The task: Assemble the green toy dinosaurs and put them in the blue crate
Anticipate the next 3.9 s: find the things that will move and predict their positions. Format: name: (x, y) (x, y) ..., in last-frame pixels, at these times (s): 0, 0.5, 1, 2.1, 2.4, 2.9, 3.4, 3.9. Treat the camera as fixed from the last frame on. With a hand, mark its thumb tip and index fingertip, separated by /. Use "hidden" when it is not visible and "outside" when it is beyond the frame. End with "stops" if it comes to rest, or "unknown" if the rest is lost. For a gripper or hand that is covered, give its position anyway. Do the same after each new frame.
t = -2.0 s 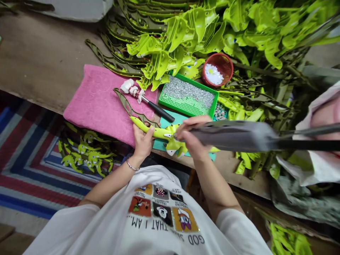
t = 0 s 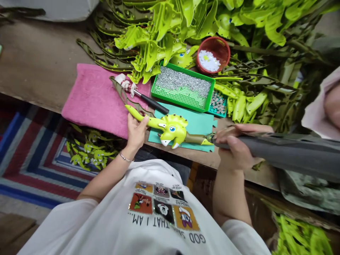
assembled green dinosaur toy bow: (173, 130) (170, 127) (166, 123) (170, 125) (172, 123) stops
grey electric screwdriver: (284, 152) (216, 144) (198, 139) (260, 142) (273, 150) (269, 154) (270, 154) (272, 156)
left hand: (146, 117)/(135, 109) (170, 142)/(164, 133) (169, 140)/(165, 137) (170, 141)/(170, 128) (177, 142)/(178, 126) (183, 143)/(187, 127) (185, 144)/(188, 126) (186, 142)/(192, 124)
right hand: (226, 137)/(234, 130) (174, 141)/(177, 135) (162, 142)/(166, 135) (208, 137)/(213, 126) (211, 145)/(220, 130) (208, 149)/(215, 139) (208, 149)/(216, 137) (210, 148)/(218, 137)

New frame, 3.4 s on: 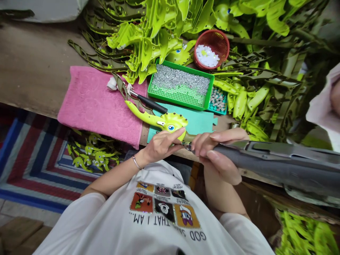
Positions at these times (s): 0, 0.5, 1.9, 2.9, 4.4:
assembled green dinosaur toy bow: (171, 124) (171, 124) (172, 126) (142, 124) (142, 123)
grey electric screwdriver: (276, 163) (278, 164) (227, 145) (250, 82) (261, 80)
left hand: (184, 146)/(186, 129) (185, 144)/(191, 127) (177, 143)/(181, 119) (172, 135)/(174, 129) (176, 135)/(172, 128)
right hand: (208, 155)/(216, 142) (211, 154)/(218, 142) (187, 145)/(190, 135) (215, 80)/(220, 81) (226, 79)/(230, 80)

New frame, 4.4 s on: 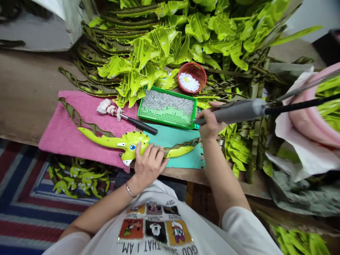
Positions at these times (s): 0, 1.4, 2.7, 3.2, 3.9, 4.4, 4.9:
assembled green dinosaur toy bow: (133, 146) (134, 147) (130, 155) (71, 191) (88, 170) (89, 171) (83, 182)
grey electric screwdriver: (234, 112) (237, 160) (193, 105) (151, 107) stops
cloth-wrapped hammer: (126, 118) (126, 118) (126, 118) (124, 120) (117, 109) (104, 142) (110, 133)
left hand: (168, 156)/(163, 149) (167, 159)/(180, 151) (104, 150)/(117, 136) (66, 197)/(35, 192) (87, 186)/(78, 170) (83, 192)/(78, 173) (77, 204)/(71, 184)
right hand: (206, 108)/(210, 108) (196, 151)/(203, 149) (170, 112)/(178, 106) (130, 140)/(125, 137) (105, 132)/(98, 115) (96, 166)/(69, 156) (90, 161)/(74, 140)

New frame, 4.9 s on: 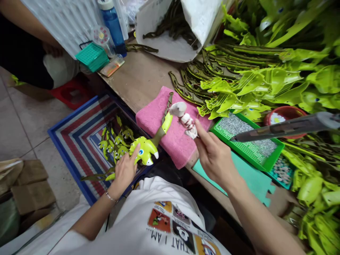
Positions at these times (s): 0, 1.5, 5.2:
assembled green dinosaur toy bow: (144, 150) (163, 120) hidden
cloth-wrapped hammer: (191, 127) (199, 125) (199, 121)
left hand: (134, 162)/(138, 146) (163, 131)/(172, 138) unknown
right hand: (193, 141)/(190, 121) (230, 156)/(229, 151) (217, 170)/(212, 167)

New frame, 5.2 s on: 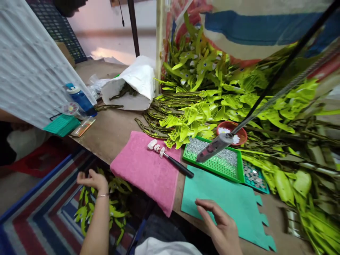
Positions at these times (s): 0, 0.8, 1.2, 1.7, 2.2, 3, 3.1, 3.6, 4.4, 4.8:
green dinosaur half shell with olive limb: hidden (174, 114) (160, 101) (195, 181) (224, 200) (224, 201) (226, 200) (223, 197) (228, 200) (222, 199)
right hand: (198, 206)/(195, 204) (260, 227)/(255, 225) (252, 222)/(248, 219) (231, 205)/(221, 188) (249, 202)/(239, 197) (262, 187)/(257, 183) (257, 195)/(257, 189) (243, 210)/(243, 205) (257, 199)/(259, 193) (238, 215)/(234, 207)

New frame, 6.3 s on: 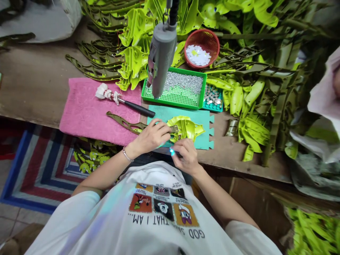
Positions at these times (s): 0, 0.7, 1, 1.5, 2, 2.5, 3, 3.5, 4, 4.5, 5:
small flashing LED light: (172, 152) (188, 143) (187, 141) (187, 142) (185, 141) (185, 142) (183, 142) (188, 148) (186, 148) (187, 146) (185, 145)
left hand: (169, 135)/(167, 138) (173, 139)/(171, 141) (175, 138)/(169, 141) (173, 137)/(172, 140) (171, 139)/(177, 138) (170, 138)/(177, 132) (171, 139)/(179, 130) (167, 144)/(180, 141) (169, 147)/(178, 145) (168, 148)/(177, 145) (172, 152)/(178, 146)
right hand: (174, 150)/(172, 150) (181, 138)/(181, 138) (182, 138)/(180, 137) (184, 139)/(181, 136) (182, 139)/(180, 135) (182, 138)/(178, 133) (182, 138)/(178, 134) (187, 147)/(187, 143) (184, 147)/(180, 146) (189, 147)/(186, 147) (187, 146)/(185, 144)

